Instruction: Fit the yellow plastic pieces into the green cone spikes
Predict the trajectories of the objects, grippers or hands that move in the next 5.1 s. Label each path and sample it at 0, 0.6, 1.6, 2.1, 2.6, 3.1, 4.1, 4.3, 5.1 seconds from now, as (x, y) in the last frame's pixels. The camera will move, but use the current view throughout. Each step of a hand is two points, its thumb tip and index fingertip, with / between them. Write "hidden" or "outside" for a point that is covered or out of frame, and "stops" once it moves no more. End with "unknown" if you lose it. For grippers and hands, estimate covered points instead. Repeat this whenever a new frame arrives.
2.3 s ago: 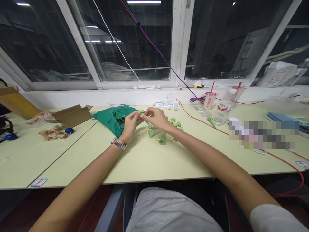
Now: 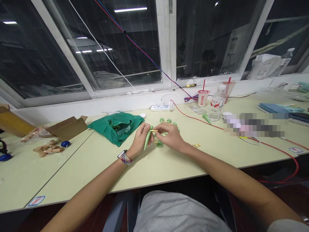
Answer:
green cone spike: (148, 137) (148, 141) (147, 143) (148, 142) (151, 132) (154, 132) (155, 134) stops
small yellow plastic piece: (154, 131) (152, 134) (149, 139) (149, 139) (155, 130) (158, 130) hidden hidden hidden
small yellow plastic piece: (198, 145) (198, 145) (198, 145) (198, 145) (198, 143) (198, 141) (162, 132) stops
left hand: (150, 125)/(151, 131) (150, 123)/(149, 133) (146, 127)/(152, 131) (149, 128)/(152, 131) (154, 131)/(154, 124) (159, 132)/(156, 125) (159, 134)/(156, 127) stops
right hand: (157, 132)/(154, 133) (156, 136)/(150, 137) (148, 142)/(151, 141) (150, 141)/(152, 142) (170, 130)/(168, 127) (201, 140)/(198, 141) (163, 133)/(161, 135) (162, 135)/(160, 132) (163, 135)/(162, 135)

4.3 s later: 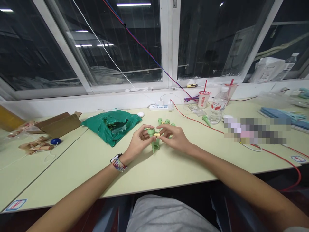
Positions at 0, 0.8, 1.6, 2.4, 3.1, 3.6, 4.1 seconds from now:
right hand: (159, 137)/(157, 134) (161, 137)/(159, 137) (158, 137)/(162, 141) (156, 136)/(161, 143) (158, 134)/(162, 143) (159, 133)/(162, 143) (159, 134)/(165, 141)

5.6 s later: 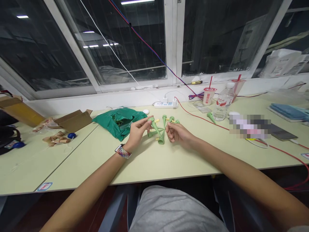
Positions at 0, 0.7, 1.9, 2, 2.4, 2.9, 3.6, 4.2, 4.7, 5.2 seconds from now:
green cone spike: (211, 117) (211, 117) (211, 117) (211, 117) (211, 117) (211, 117) (211, 115) (208, 114) (153, 119) (132, 116)
left hand: (151, 121)/(154, 117) (152, 116)/(151, 116) (154, 121)/(152, 123) (154, 121)/(152, 123) (153, 122)/(151, 125) (152, 122)/(152, 125) (140, 128)/(142, 129) (141, 123)/(142, 123) (150, 109)/(152, 111) (130, 107)/(134, 109)
right hand: (166, 122)/(168, 131) (173, 119)/(174, 126) (174, 119)/(175, 125) (174, 119)/(175, 124) (174, 118)/(175, 124) (174, 118)/(175, 125) (212, 121)/(213, 122) (215, 120)/(215, 122) (157, 125)/(160, 130) (140, 137)/(140, 138)

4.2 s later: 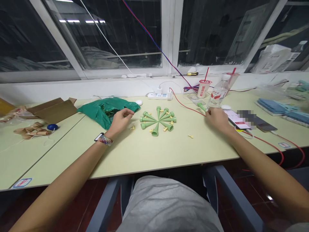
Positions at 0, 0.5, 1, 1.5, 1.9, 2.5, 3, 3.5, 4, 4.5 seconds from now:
green cone spike: (202, 107) (146, 110) (123, 107) (129, 106) (146, 112) (150, 115) (152, 116) (153, 116) (151, 114) (149, 116)
small yellow plastic piece: (133, 128) (133, 131) (133, 133) (134, 136) (157, 113) (153, 113) (153, 114) (154, 114) (155, 110) (151, 113)
left hand: (133, 115)/(134, 115) (143, 100)/(145, 103) (121, 97)/(125, 99) (125, 99)/(129, 100) (143, 106)/(143, 107) (148, 111)/(148, 112) (149, 113)/(147, 114) (152, 113)/(147, 114) (152, 114)/(150, 111) (152, 113)/(148, 113)
right hand: (207, 113)/(207, 115) (151, 118)/(153, 123) (132, 130)/(132, 131) (137, 137)/(133, 137) (156, 114)/(156, 113) (154, 115)/(154, 114) (153, 115)/(153, 115) (154, 114)/(155, 115) (156, 107)/(157, 110) (192, 133)/(193, 133)

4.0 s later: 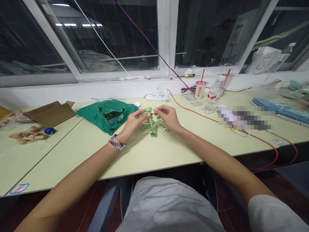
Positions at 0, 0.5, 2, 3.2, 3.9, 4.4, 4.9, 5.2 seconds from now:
small yellow plastic piece: hidden (189, 136) (154, 117) stops
right hand: (154, 109)/(156, 111) (191, 133)/(192, 134) (159, 117)/(157, 119) (160, 117)/(158, 119) (157, 120)/(156, 121) (155, 119)/(154, 120) (154, 119)/(156, 123) (155, 118)/(157, 122)

